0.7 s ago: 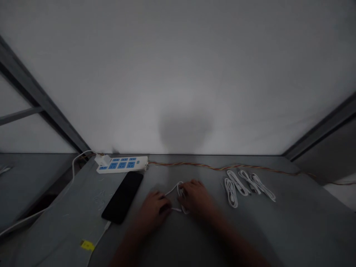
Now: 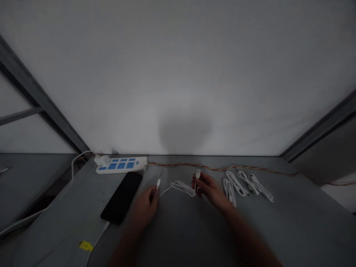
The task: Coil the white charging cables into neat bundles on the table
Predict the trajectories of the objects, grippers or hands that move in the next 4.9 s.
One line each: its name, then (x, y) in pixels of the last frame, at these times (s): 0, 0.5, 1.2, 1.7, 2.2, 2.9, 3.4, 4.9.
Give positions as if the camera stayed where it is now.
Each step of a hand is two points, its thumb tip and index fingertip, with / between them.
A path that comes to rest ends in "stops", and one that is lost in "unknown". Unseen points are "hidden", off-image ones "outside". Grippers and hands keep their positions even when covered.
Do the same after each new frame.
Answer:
white charging cable: (181, 188) (174, 192) (169, 193) (171, 197) (172, 190) (173, 188) (178, 185) (182, 170)
left hand: (159, 189)/(160, 191) (173, 196)/(166, 201) (169, 194)/(165, 197) (177, 203)/(162, 200) (174, 198)/(168, 202) (170, 199)/(164, 198) (165, 193)/(164, 198) (149, 169)/(153, 174)
right hand: (195, 179)/(192, 179) (177, 193)/(179, 183) (177, 195)/(172, 195) (177, 194)/(175, 196) (183, 197)/(179, 194) (174, 195)/(179, 205) unknown

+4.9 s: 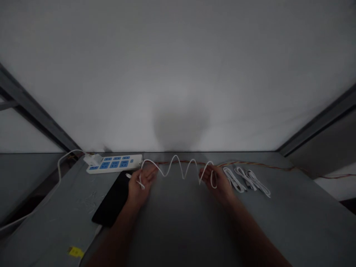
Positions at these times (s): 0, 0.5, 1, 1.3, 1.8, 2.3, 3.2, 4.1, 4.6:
white charging cable: (179, 168) (176, 190) (176, 185) (175, 185) (177, 186) (180, 187) (176, 181) (178, 178) (178, 179)
left hand: (143, 168)/(148, 173) (160, 174)/(156, 176) (159, 171)/(161, 172) (164, 178)/(163, 172) (160, 184)/(159, 176) (162, 178)/(163, 176) (163, 178)/(164, 178) (167, 186)/(173, 183) (169, 185)/(172, 181)
right hand: (209, 163)/(207, 171) (190, 179)/(190, 171) (190, 182)/(189, 181) (190, 184)/(189, 185) (196, 172)/(192, 177) (191, 175)/(190, 180) (190, 181)/(187, 180) (186, 185)/(183, 184) (187, 185)/(184, 186)

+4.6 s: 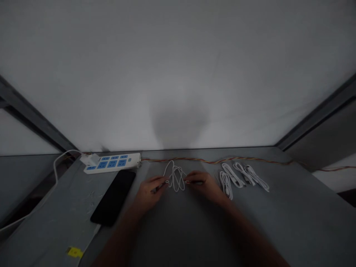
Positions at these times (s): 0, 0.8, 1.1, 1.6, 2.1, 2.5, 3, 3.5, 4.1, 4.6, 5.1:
white charging cable: (176, 177) (176, 177) (176, 177) (176, 177) (176, 177) (176, 177) (176, 177) (176, 177) (178, 186) (174, 170) (175, 168)
left hand: (167, 183)/(170, 179) (167, 183)/(170, 179) (167, 184)/(171, 180) (167, 184)/(171, 181) (167, 185)/(172, 181) (167, 185)/(171, 182) (167, 185)/(171, 182) (167, 185)/(170, 182) (168, 186)/(165, 188) (150, 169)/(150, 170) (144, 165)/(144, 166)
right hand: (185, 182)/(182, 183) (186, 183)/(183, 183) (187, 184)/(184, 183) (187, 182)/(184, 183) (187, 183)/(183, 182) (188, 183)/(184, 182) (189, 183)/(183, 182) (188, 181)/(183, 180) (184, 186)/(187, 173) (197, 164)/(201, 164) (206, 159)/(205, 167)

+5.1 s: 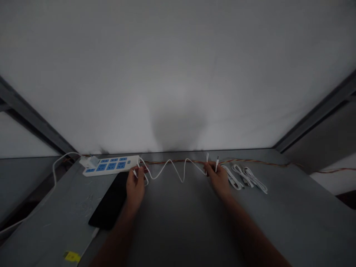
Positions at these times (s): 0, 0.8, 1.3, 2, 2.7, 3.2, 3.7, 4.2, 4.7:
white charging cable: (175, 170) (174, 172) (174, 171) (175, 170) (176, 171) (176, 174) (177, 185) (174, 184) (177, 184)
left hand: (143, 167)/(143, 169) (144, 167)/(142, 167) (144, 168)/(140, 163) (138, 167)/(136, 163) (138, 167)/(136, 163) (152, 170)/(150, 169) (169, 187)/(166, 185) (171, 180)/(173, 180) (185, 183)/(178, 181)
right hand: (205, 161)/(204, 169) (204, 161)/(203, 168) (205, 161)/(204, 167) (209, 160)/(208, 165) (210, 160)/(209, 165) (204, 162)/(200, 165) (183, 183)/(190, 176) (178, 180)/(176, 187) (182, 179)/(177, 191)

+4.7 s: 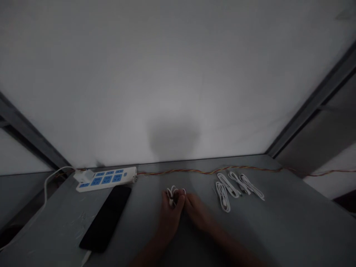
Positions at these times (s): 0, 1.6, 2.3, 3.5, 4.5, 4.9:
white charging cable: (175, 195) (180, 203) (180, 210) (180, 204) (184, 206) (173, 193)
left hand: (183, 193)/(176, 192) (188, 211)/(183, 184) (178, 191)/(185, 212) (182, 196)/(185, 211) (185, 206)/(186, 216) (176, 191)/(176, 198)
right hand: (179, 189)/(176, 203) (173, 203)/(174, 204) (181, 191)/(181, 197) (178, 191)/(182, 200) (177, 197)/(180, 201) (205, 180)/(205, 182)

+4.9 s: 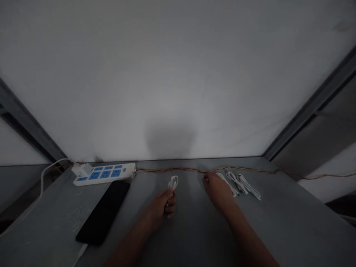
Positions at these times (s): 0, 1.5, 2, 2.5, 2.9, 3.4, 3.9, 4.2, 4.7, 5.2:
white charging cable: (172, 189) (176, 189) (176, 188) (178, 191) (178, 189) (178, 189) (177, 190) (175, 190) (172, 189) (178, 193)
left hand: (176, 187)/(174, 195) (177, 189)/(178, 198) (175, 194)/(181, 189) (176, 198)/(180, 186) (177, 192)/(181, 187) (175, 191)/(180, 187) (180, 196)/(180, 196) (176, 193)/(177, 194) (173, 190)/(175, 192) (169, 188)/(169, 176)
right hand: (204, 178)/(204, 180) (174, 192)/(172, 195) (176, 189)/(173, 198) unknown

